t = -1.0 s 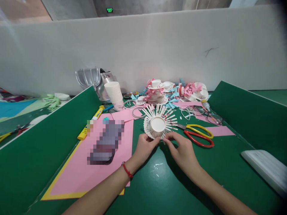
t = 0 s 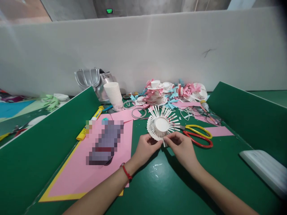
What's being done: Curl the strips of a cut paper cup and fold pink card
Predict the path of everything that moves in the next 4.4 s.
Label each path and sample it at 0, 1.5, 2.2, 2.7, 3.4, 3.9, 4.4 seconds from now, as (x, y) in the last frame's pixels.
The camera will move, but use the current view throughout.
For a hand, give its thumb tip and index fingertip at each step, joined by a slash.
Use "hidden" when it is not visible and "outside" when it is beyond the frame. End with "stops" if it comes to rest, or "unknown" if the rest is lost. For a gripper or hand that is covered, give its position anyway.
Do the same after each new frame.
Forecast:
left hand: (164, 141)/(162, 141) (162, 140)/(160, 145) (161, 138)/(160, 137) (160, 139)/(159, 141) (159, 137)/(157, 141) stops
right hand: (164, 138)/(166, 141) (163, 138)/(168, 140) (165, 138)/(166, 139) (160, 146)/(160, 145) (161, 145)/(161, 143) (163, 145)/(161, 145) (164, 145)/(161, 146)

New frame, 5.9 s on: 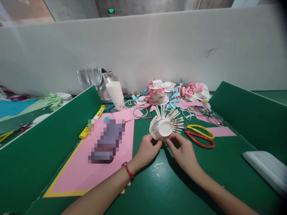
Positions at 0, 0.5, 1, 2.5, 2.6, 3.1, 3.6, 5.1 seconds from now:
white paper cup cut into strips: (164, 127) (166, 123) (166, 124) (158, 122) (158, 122) (157, 122) (156, 123) (153, 123)
left hand: (164, 139)/(164, 142) (166, 140)/(165, 143) (166, 140)/(165, 141) (163, 137)/(162, 136) (164, 137)/(162, 137) (162, 137)/(160, 141) stops
right hand: (167, 139)/(167, 142) (168, 137)/(169, 140) (166, 139)/(168, 141) (168, 135)/(177, 134) (166, 136)/(173, 137) (163, 140)/(165, 139) (162, 139)/(163, 140) (164, 142)/(162, 142)

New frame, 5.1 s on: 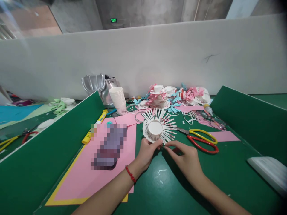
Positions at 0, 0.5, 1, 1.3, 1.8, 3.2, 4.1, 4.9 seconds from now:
white paper cup cut into strips: (156, 128) (157, 127) (162, 129) (165, 132) (164, 130) (161, 128) (164, 128) (164, 129)
left hand: (163, 141)/(161, 144) (164, 140)/(162, 146) (166, 143)/(164, 147) (167, 145)/(168, 142) (170, 147)/(168, 141) (167, 145)/(166, 148) (170, 147)/(169, 144) (167, 144)/(165, 147)
right hand: (167, 147)/(165, 147) (169, 147)/(168, 147) (169, 147)/(168, 148) (171, 145)/(168, 146) (170, 144)/(169, 146) (168, 144)/(170, 139) (169, 145)/(171, 138) (168, 143)/(171, 136)

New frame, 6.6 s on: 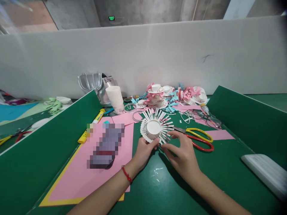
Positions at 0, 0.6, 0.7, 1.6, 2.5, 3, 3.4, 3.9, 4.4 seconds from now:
white paper cup cut into strips: (154, 127) (154, 127) (154, 127) (161, 130) (167, 128) (162, 127) (165, 128) (166, 129) (162, 126)
left hand: (161, 139)/(158, 143) (162, 140)/(156, 146) (162, 140)/(156, 147) (165, 144)/(165, 143) (166, 145)/(165, 141) (163, 142)/(162, 144) (165, 143)/(165, 142) (163, 143)/(163, 146) (164, 142)/(163, 143)
right hand: (167, 146)/(162, 145) (167, 146)/(163, 147) (168, 147)/(163, 148) (166, 143)/(166, 145) (166, 143)/(171, 142) (168, 140)/(174, 137) (167, 142)/(170, 132) (167, 140)/(172, 132) (165, 143)/(169, 134)

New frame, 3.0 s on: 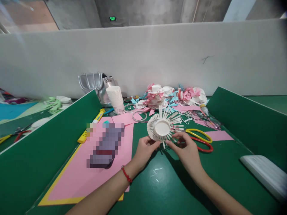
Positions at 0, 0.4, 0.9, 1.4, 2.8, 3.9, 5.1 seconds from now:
white paper cup cut into strips: (162, 127) (165, 128) (165, 129) (162, 127) (161, 127) (160, 128) (154, 128)
right hand: (167, 140)/(173, 138) (166, 142)/(170, 133) (166, 141)/(171, 133) (164, 143)/(169, 134) (163, 145)/(167, 137) (164, 143)/(166, 137) (166, 146)/(166, 132)

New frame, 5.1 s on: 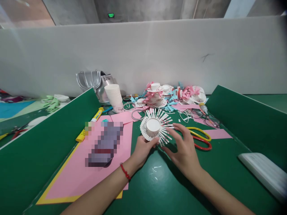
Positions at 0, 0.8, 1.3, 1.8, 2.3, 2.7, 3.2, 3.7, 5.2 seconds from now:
white paper cup cut into strips: (154, 126) (159, 127) (160, 128) (161, 129) (161, 127) (158, 127) (159, 127) (160, 127) (155, 128)
left hand: (160, 138)/(157, 142) (163, 141)/(162, 143) (165, 144)/(165, 139) (164, 142)/(162, 141) (165, 143)/(163, 141) (163, 141)/(161, 141) (164, 142)/(163, 138) (164, 141)/(162, 143) (160, 140)/(159, 141)
right hand: (165, 144)/(166, 130) (165, 140)/(165, 142) (165, 141)/(165, 143) (164, 141)/(167, 140) (164, 141)/(165, 143) (166, 138)/(174, 134) (164, 140)/(170, 131) (163, 141)/(168, 133) (163, 142)/(167, 134)

